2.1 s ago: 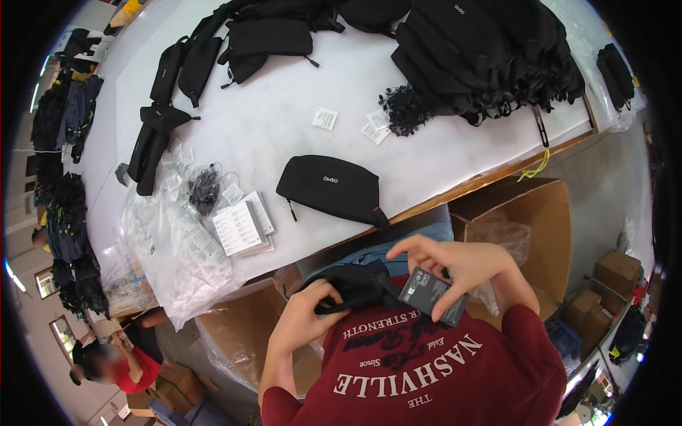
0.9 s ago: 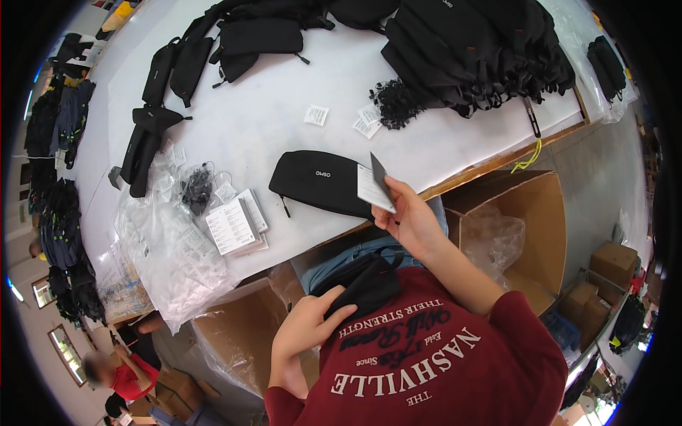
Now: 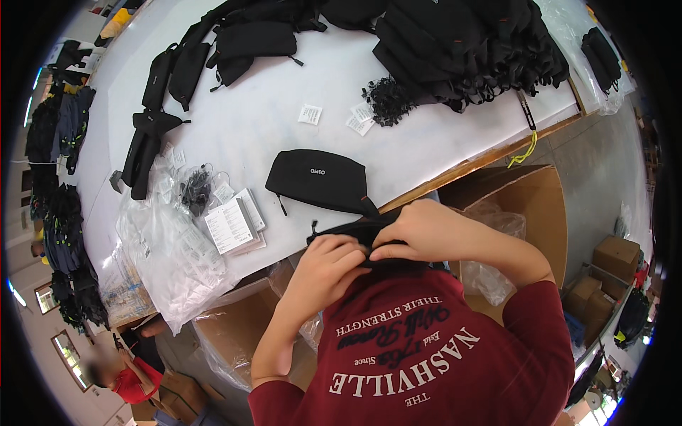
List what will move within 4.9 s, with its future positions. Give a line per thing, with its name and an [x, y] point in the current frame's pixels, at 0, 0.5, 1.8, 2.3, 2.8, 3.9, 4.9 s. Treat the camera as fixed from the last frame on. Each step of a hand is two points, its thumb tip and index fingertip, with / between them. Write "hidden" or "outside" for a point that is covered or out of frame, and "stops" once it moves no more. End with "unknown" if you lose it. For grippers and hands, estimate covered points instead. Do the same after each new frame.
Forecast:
black zippered pouch: [364, 241] [371, 258] [330, 183] [373, 215] [322, 190] [387, 186] outside
left hand: [366, 273]/[362, 258] [317, 116]/[295, 109] [321, 192]/[317, 170] [375, 225]/[373, 199] [305, 179]/[322, 173] [306, 219]/[310, 192] [225, 216]/[206, 209]
right hand: [379, 259]/[388, 244] [398, 275]/[413, 260] [402, 194]/[387, 196] [406, 169]/[410, 155] [376, 249]/[375, 241] [444, 190]/[427, 163] [494, 55]/[495, 45]

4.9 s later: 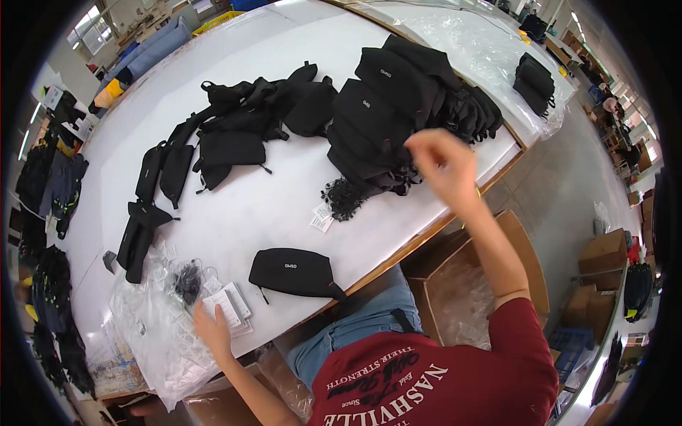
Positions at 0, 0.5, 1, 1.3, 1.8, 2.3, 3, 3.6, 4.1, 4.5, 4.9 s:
black and white hang tag: [222, 309] [222, 309] [218, 311] [215, 312] [221, 309] [274, 303] [302, 297] [316, 312] [347, 285] [353, 290] [344, 290]
thin black tag string: hidden hidden [330, 185] [326, 183] [360, 238] [343, 240] [317, 283] [326, 305] [345, 305] [347, 286] [334, 299]
left hand: [215, 305]/[198, 298] [224, 311]/[200, 308] [224, 309]/[203, 305] [220, 311]/[191, 308] [219, 305]/[206, 295] [307, 309]/[284, 290] [313, 305]/[304, 302] [320, 310]/[322, 307] [325, 300]/[331, 278] [335, 299]/[332, 286] [327, 311]/[321, 305]
right hand: [418, 143]/[416, 135] [350, 201]/[353, 199] [337, 186]/[339, 183] [336, 180]/[337, 179] [368, 238]/[365, 227] [347, 247]/[352, 245] [322, 291]/[323, 283] [332, 307]/[331, 302] [350, 307]/[354, 308] [354, 290]/[359, 290] [338, 304]/[336, 301]

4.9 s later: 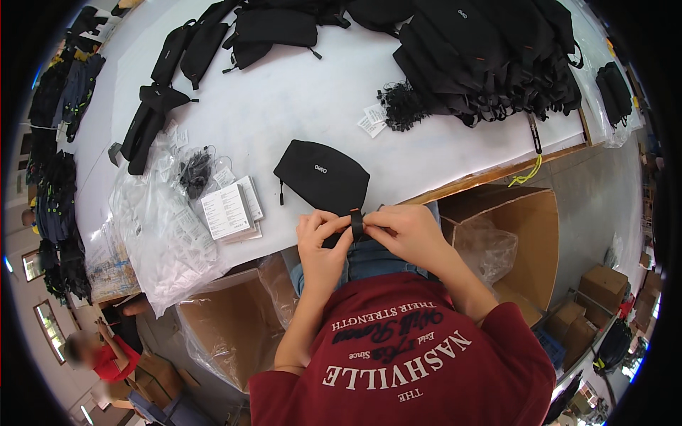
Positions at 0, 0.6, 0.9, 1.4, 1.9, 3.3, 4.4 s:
black zippered pouch: [323, 176] [323, 178] [325, 178] [324, 179] [323, 182] [360, 224] [348, 264]
black and white hang tag: [384, 219] [370, 215] [376, 209] [374, 209] [373, 214] hidden hidden
thin black tag string: [363, 219] [370, 223] [372, 227] [372, 225] [371, 234] hidden hidden
left hand: [351, 231]/[347, 223] [352, 233]/[349, 229] [365, 233]/[362, 230] [365, 233]/[363, 230] [370, 236]/[363, 232] [345, 245]/[355, 230] [336, 270]/[346, 260]
right hand: [368, 228]/[365, 222] [386, 220]/[386, 208] [379, 222]/[381, 218] [376, 221]/[382, 220] [371, 231]/[379, 232] [376, 219]/[380, 213] [382, 265]/[382, 255]

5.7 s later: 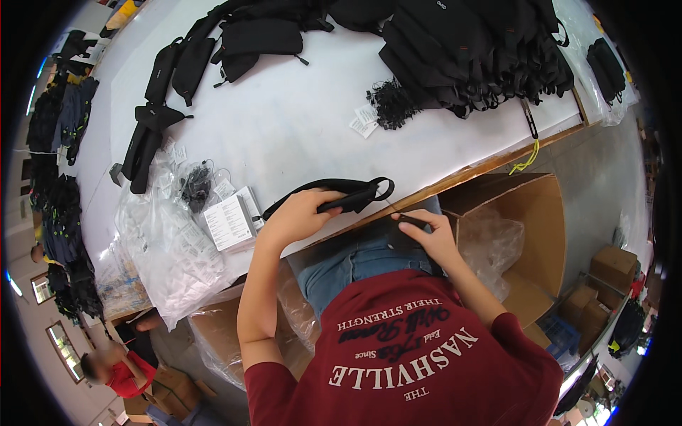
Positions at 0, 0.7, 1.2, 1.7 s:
black zippered pouch: [325, 198] [351, 207] [370, 220] [378, 242]
black and white hang tag: [411, 222] [450, 136] [421, 137] hidden
thin black tag string: [392, 208] [433, 172] [422, 176] hidden
left hand: [340, 213]/[342, 194] [352, 235]/[342, 226] [358, 249]/[350, 239] [368, 256]/[368, 246]
right hand: [406, 224]/[400, 217] [451, 136]/[438, 137] [423, 129]/[424, 145] [381, 246]/[401, 243]

